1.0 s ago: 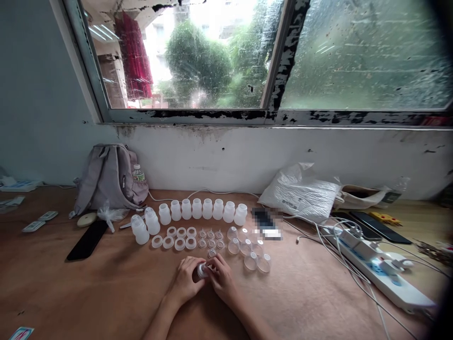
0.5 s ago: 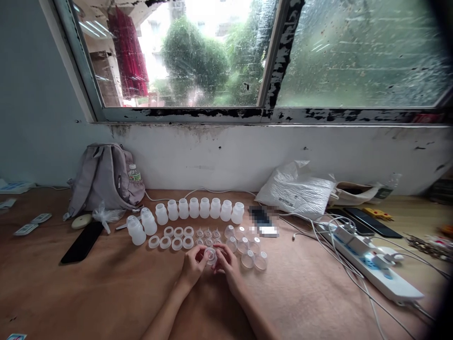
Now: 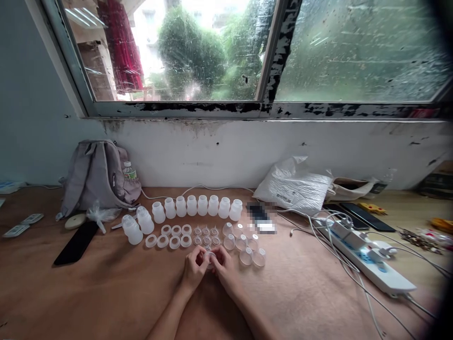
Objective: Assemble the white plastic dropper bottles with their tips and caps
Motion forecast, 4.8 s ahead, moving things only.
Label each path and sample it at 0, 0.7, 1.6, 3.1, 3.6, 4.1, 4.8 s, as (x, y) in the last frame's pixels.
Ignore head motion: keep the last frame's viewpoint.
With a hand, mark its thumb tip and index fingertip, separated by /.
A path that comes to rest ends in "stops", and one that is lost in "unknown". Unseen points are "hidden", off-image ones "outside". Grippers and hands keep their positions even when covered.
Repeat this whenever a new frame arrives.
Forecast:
left hand: (208, 256)/(207, 260) (209, 256)/(210, 252) (209, 263)/(216, 252) (207, 256)/(213, 251) (207, 260)/(211, 254) (200, 251)/(206, 250) (199, 246)/(199, 236)

